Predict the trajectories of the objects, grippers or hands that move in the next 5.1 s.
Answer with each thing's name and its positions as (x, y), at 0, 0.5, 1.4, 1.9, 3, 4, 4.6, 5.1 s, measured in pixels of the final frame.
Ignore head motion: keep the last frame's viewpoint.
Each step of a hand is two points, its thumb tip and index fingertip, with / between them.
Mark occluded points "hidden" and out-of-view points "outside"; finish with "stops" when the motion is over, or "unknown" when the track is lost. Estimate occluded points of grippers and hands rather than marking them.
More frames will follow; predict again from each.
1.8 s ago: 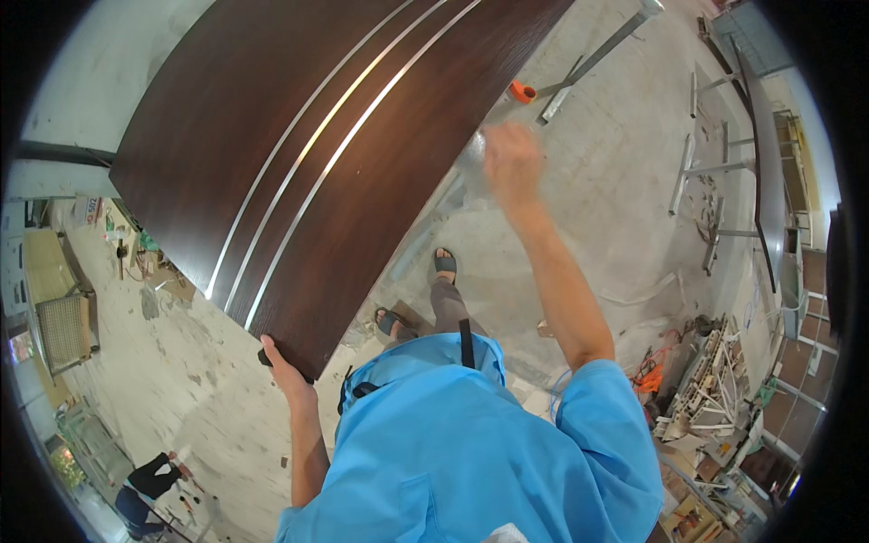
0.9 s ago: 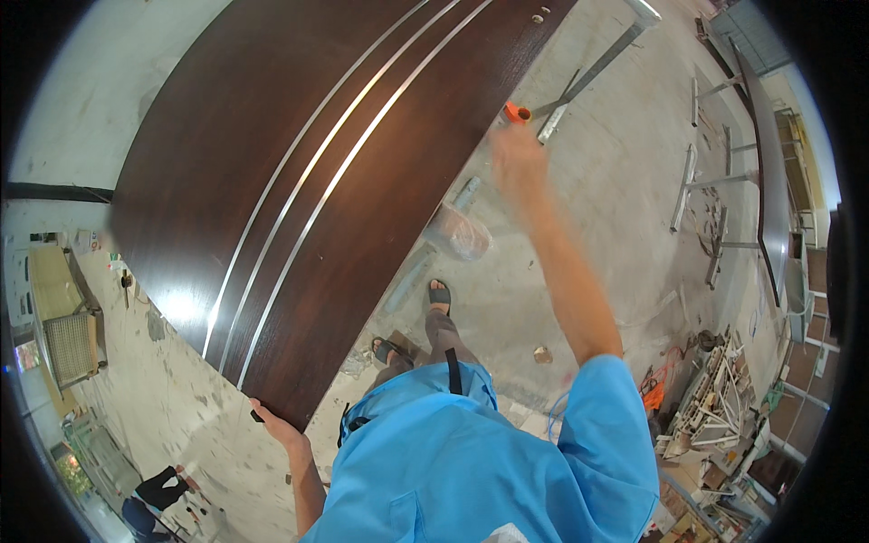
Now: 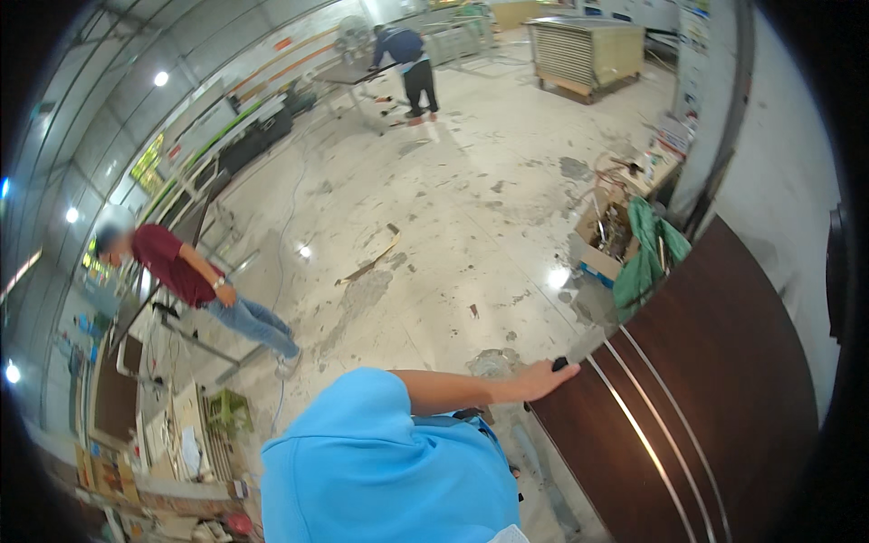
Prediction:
black cloth: (559, 364) (579, 400) (536, 395) (505, 397) (511, 400) (513, 402) (508, 401) (505, 395)
small metal scraper blade: hidden hidden (657, 520) outside outside (600, 522) outside outside
left hand: (575, 369)/(557, 378) (583, 428)/(575, 422) (539, 423)/(540, 411) (523, 394)/(523, 382) (529, 398)/(521, 387) (528, 401)/(521, 390) (528, 389)/(524, 382) (525, 380)/(525, 372)
right hand: outside (588, 418)/(598, 410) (649, 519)/(659, 518) outside outside (595, 538)/(603, 533) outside outside

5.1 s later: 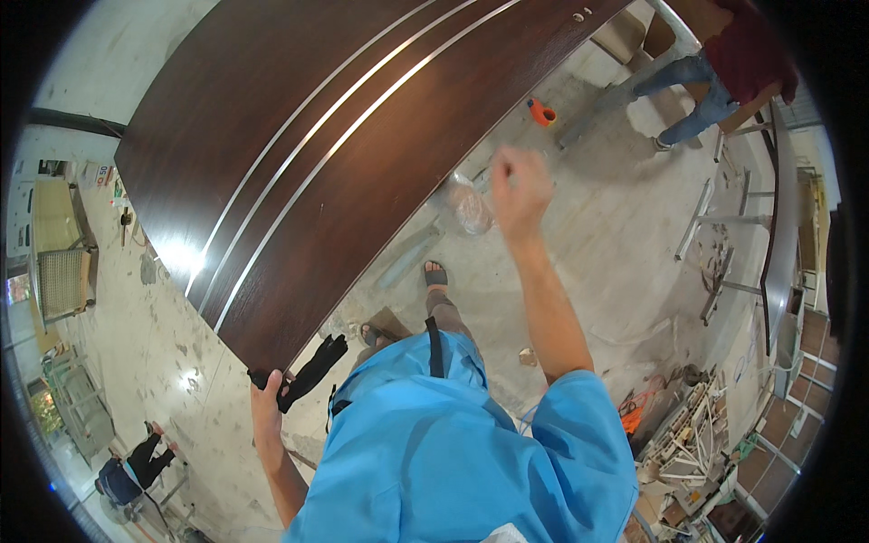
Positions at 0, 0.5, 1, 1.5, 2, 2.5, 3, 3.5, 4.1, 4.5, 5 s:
black cloth: (301, 379) (298, 378) (302, 377) (299, 376) (301, 374) (300, 374) (299, 376) (300, 375) (302, 375) (301, 376) (275, 381)
small metal scraper blade: (508, 171) (472, 186) (460, 183) (391, 235) (431, 192) (372, 273) (346, 297) (417, 213) (401, 235) (383, 251) (527, 104)
left hand: (276, 369)/(275, 363) (264, 355)/(272, 351) (265, 353)/(276, 352) (280, 360)/(284, 356) (295, 362)/(294, 358) (297, 361)/(298, 361) (297, 359)/(300, 356) (299, 360)/(300, 357) (295, 361)/(298, 357) (294, 361)/(296, 361) (241, 367)/(233, 371)
right hand: (498, 161)/(496, 152) (467, 192)/(468, 182) (446, 194)/(446, 186) (403, 252)/(395, 241) (433, 211)/(430, 199) (400, 274)/(382, 267) (376, 286)/(356, 280) (417, 235)/(407, 224) (413, 239)/(402, 232) (395, 259)/(379, 244) (528, 95)/(529, 91)

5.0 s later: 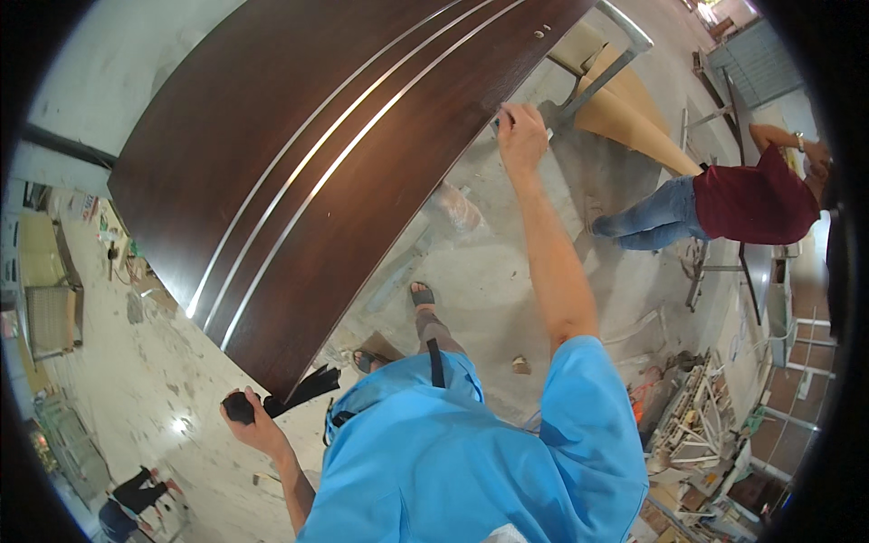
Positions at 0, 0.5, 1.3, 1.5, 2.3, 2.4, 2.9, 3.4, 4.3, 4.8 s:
black cloth: (282, 399) (304, 338) (309, 337) (304, 340) (276, 339) (252, 347) (193, 238) (214, 235) (213, 236) (206, 242)
small metal scraper blade: (501, 117) (534, 86) (544, 63) (519, 84) (470, 172) (449, 189) (382, 267) (358, 309) (379, 292) (403, 248)
left hand: (247, 387)/(239, 392) (370, 268)/(352, 264) (361, 277)/(345, 280) (364, 279)/(349, 282) (284, 332)/(276, 327) (260, 333)/(251, 334) (194, 240)/(183, 227) (215, 245)/(202, 227) (214, 244)/(200, 228) (207, 247)/(196, 232)
right hand: (502, 109)/(502, 105) (529, 89)/(528, 87) (544, 63)/(545, 60) (520, 87)/(522, 82) (466, 174)/(463, 161) (445, 213)/(440, 198) (392, 278)/(385, 271) (373, 308)/(370, 304) (382, 302)/(376, 293) (403, 274)/(394, 261)

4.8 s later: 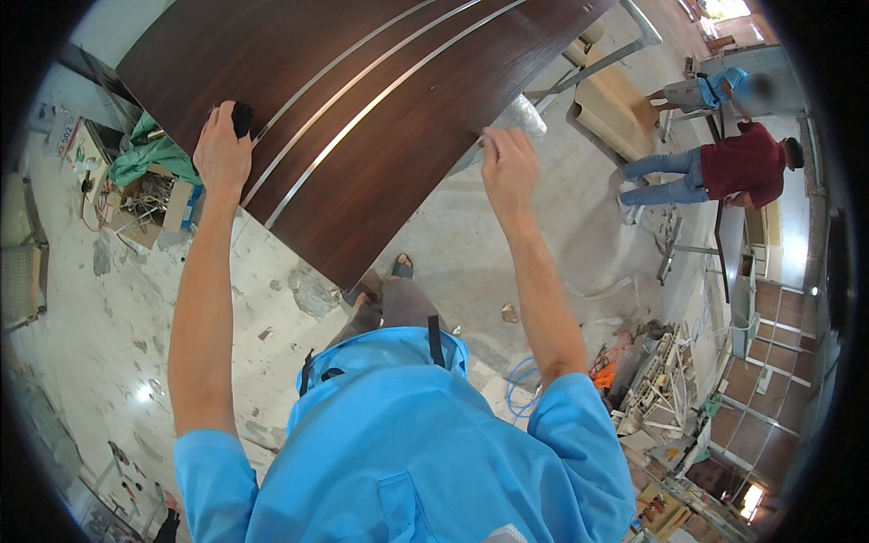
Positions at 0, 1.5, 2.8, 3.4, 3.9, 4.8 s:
black cloth: (242, 119) (246, 113) (264, 103) (259, 103) (235, 110) (232, 112)
small metal scraper blade: (485, 138) (449, 176) (401, 236) (365, 268) (337, 294) (324, 296)
left hand: (242, 126)/(233, 106) (248, 125)/(239, 104) (260, 114)/(249, 89) (256, 115)/(249, 95) (240, 114)/(230, 101) (238, 114)/(230, 103)
right hand: (479, 164)/(474, 149) (446, 211)/(440, 194) (403, 262)/(397, 251) (382, 286)/(374, 285) (357, 305)/(352, 299) (352, 302)/(346, 293)

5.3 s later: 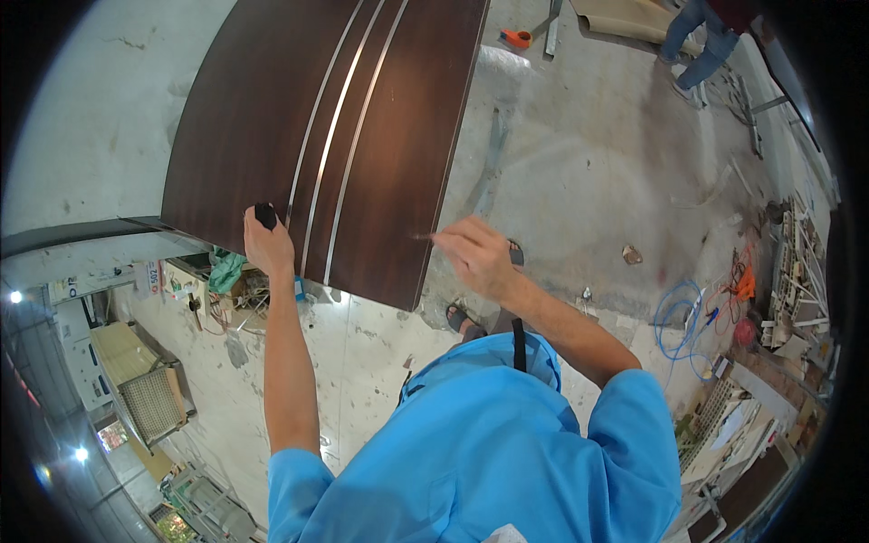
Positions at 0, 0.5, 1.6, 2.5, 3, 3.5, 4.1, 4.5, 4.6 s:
black cloth: (266, 216) (259, 226) (386, 231) (385, 233) (383, 237) (370, 193) (376, 192) (381, 190) (381, 186)
small metal scraper blade: (424, 236) (454, 156) hidden outside (487, 14) (478, 32) (494, 13) (463, 98) (483, 54)
left hand: (268, 208)/(259, 209) (265, 216)/(257, 221) (438, 153)/(419, 164) (439, 171)/(420, 177) (443, 154)/(424, 162) (383, 170)/(368, 189) (387, 170)/(373, 189) (392, 167)/(379, 185) (392, 165)/(379, 182)
right hand: (448, 223)/(442, 218) (459, 168)/(454, 157) (468, 70)/(462, 63) (488, 2)/outside (488, 23)/(486, 20) (480, 40)/(481, 35) (495, 24)/(494, 20) (492, 94)/(482, 91) (491, 67)/(481, 62)

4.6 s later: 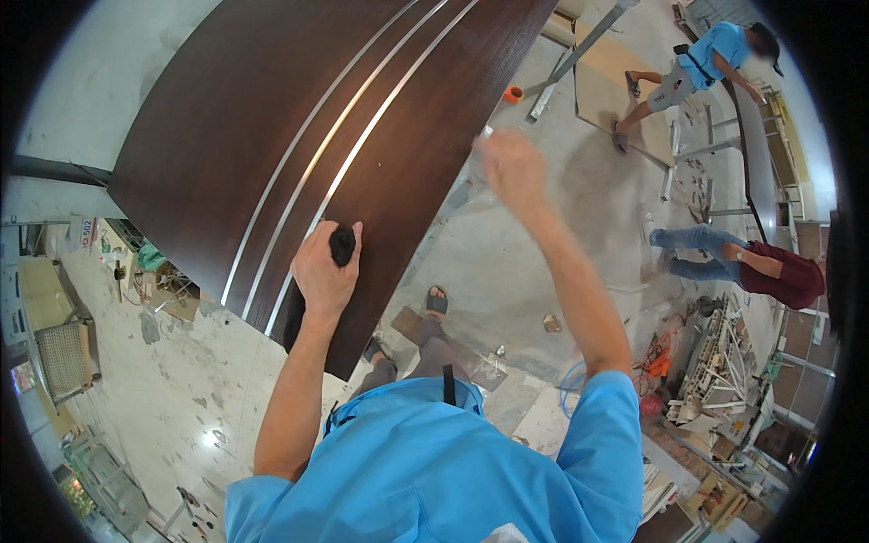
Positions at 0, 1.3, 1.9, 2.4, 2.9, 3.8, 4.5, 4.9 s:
black cloth: (341, 246) (349, 233) (295, 365) (346, 367) (308, 380) (301, 270) (323, 351) (242, 281)
small metal scraper blade: (485, 134) (427, 229) (357, 367) (378, 378) (401, 291) (426, 385) (451, 184) (366, 327)
left hand: (358, 227)/(339, 239) (360, 216)/(347, 225) (274, 367)/(287, 375) (349, 349)/(359, 350) (317, 374)/(320, 369) (417, 228)/(432, 219) (329, 358)/(360, 358) (272, 231)/(293, 211)
right hand: (487, 150)/(479, 141) (453, 246)/(445, 238) (381, 379)/(371, 370) (384, 391)/(384, 384) (416, 313)/(415, 302) (422, 388)/(425, 387) (458, 194)/(463, 187) (395, 337)/(388, 323)

